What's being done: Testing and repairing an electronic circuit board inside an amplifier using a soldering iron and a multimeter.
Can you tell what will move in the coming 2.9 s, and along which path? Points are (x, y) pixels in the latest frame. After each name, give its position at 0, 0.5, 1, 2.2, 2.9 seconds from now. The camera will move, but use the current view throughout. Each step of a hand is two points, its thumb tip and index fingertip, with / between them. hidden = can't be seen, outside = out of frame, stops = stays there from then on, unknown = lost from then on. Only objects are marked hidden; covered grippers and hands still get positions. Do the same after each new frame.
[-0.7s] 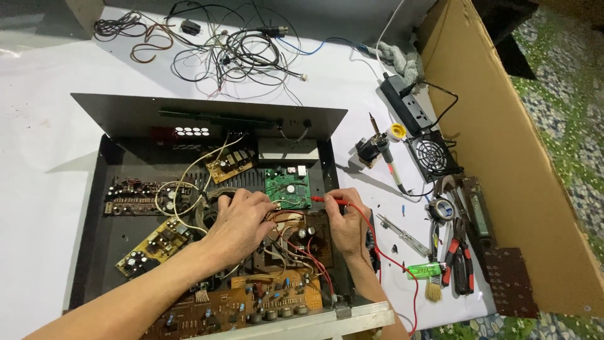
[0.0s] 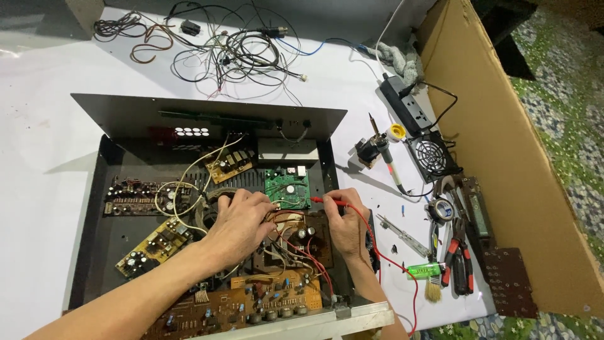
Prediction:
left hand: (272, 227)/(269, 212) (271, 228)/(270, 211) (270, 227)/(269, 213) (274, 239)/(270, 218) (273, 239)/(271, 216)

